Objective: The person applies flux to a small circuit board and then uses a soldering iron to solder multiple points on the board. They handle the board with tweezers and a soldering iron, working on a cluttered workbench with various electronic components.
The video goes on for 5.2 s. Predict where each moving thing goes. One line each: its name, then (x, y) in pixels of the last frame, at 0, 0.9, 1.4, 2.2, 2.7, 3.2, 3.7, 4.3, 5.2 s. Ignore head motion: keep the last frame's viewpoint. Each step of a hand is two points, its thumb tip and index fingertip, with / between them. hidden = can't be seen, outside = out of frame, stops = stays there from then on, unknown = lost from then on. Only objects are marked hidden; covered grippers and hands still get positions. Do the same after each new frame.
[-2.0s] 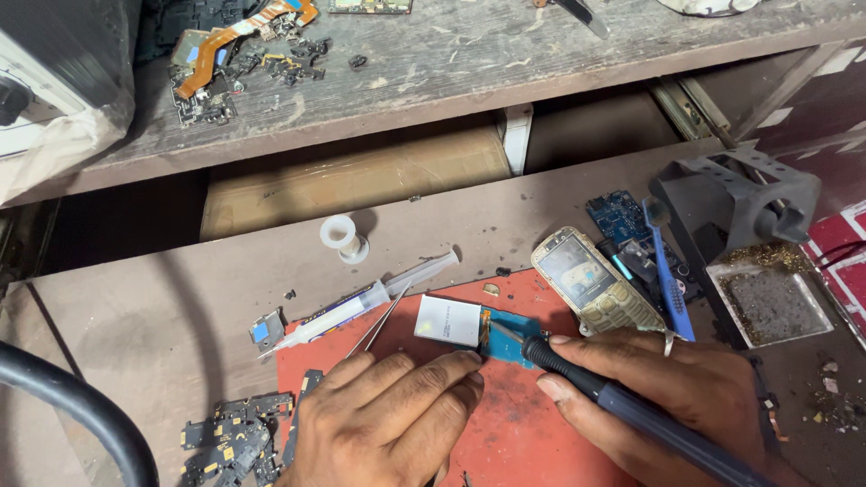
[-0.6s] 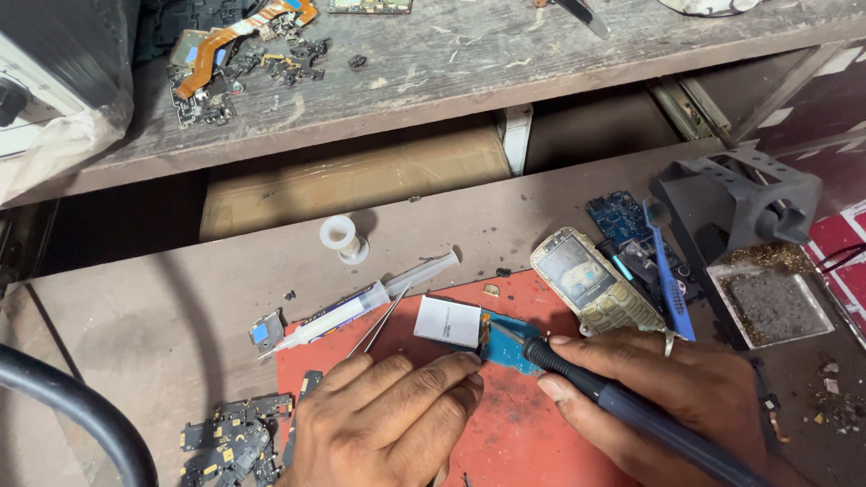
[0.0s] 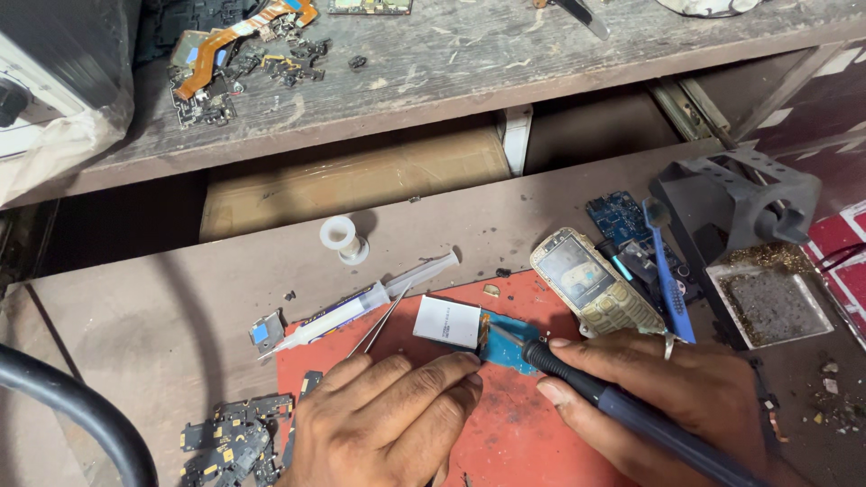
dark-handled soldering iron: (622, 407) (624, 403) (625, 402) (667, 387) (630, 413) (634, 398) (657, 411) (669, 412) (661, 419)
black tweezers: hidden hidden hidden (349, 408) (439, 356) (424, 330) (446, 347) (464, 327) (465, 335)
small LCD screen with orange flex cable: (449, 322) (450, 323) (449, 324) (457, 329) (462, 331) (455, 310) (465, 324) (466, 347) (468, 321)
blue phone circuit board with keypad contacts: (491, 337) (492, 338) (491, 339) (500, 343) (502, 345) (510, 336) (541, 331) stops
left hand: (462, 400)/(462, 383) (460, 399)/(460, 385) (464, 396)/(459, 387) (381, 361)/(407, 319) (422, 363)/(461, 294) (430, 352)/(454, 280) (427, 359)/(464, 313) (435, 340)/(479, 306) (447, 356)/(465, 319)
right hand: (558, 398)/(555, 350) (560, 397)/(555, 344) (561, 391)/(556, 339) (598, 363)/(611, 319) (550, 391)/(557, 334) (557, 402)/(575, 323) (563, 404)/(599, 352) (574, 397)/(601, 346) (578, 395)/(575, 387)

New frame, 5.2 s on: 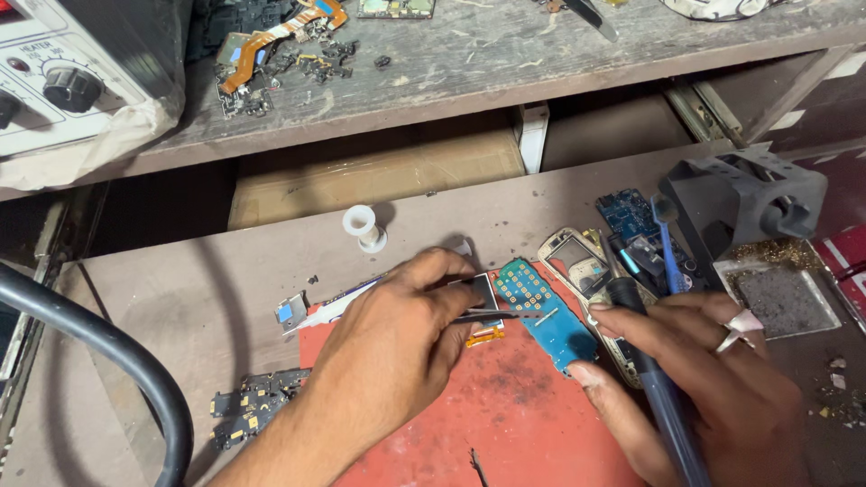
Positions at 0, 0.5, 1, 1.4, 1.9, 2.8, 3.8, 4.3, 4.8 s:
dark-handled soldering iron: (659, 390) (669, 386) (690, 373) (674, 385) (635, 431) (638, 358) (633, 370) (638, 394) (632, 397)
black tweezers: (474, 317) (463, 318) (449, 271) (436, 282) (437, 286) stops
blue phone circuit board with keypad contacts: (547, 315) (545, 317) (545, 317) (545, 317) (545, 317) (545, 317) (541, 291) (535, 286) (535, 286)
left hand: (456, 336)/(474, 301) (472, 340)/(478, 304) (462, 294)/(469, 284) (446, 300)/(444, 291) (445, 305)/(444, 299) stops
right hand: (580, 371)/(575, 358) (604, 353)/(618, 303) (626, 339)/(618, 294) (609, 359)/(607, 303) (583, 429)/(578, 381) (567, 373)/(563, 340) (570, 342)/(568, 286) (559, 400)/(555, 355) (554, 390)/(551, 350)

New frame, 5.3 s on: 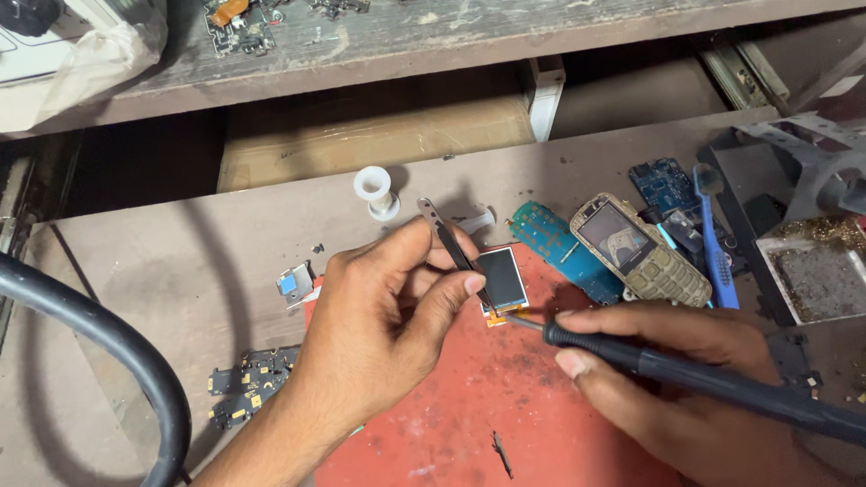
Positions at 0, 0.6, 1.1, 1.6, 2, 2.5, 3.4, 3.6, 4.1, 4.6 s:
dark-handled soldering iron: (671, 371) (660, 395) (661, 395) (660, 394) (664, 397) (666, 392) stops
right hand: (580, 368)/(571, 324) (574, 385)/(570, 338) (567, 390)/(563, 342) (575, 395)/(563, 344) (568, 382)/(564, 336) (576, 381)/(571, 335) stops

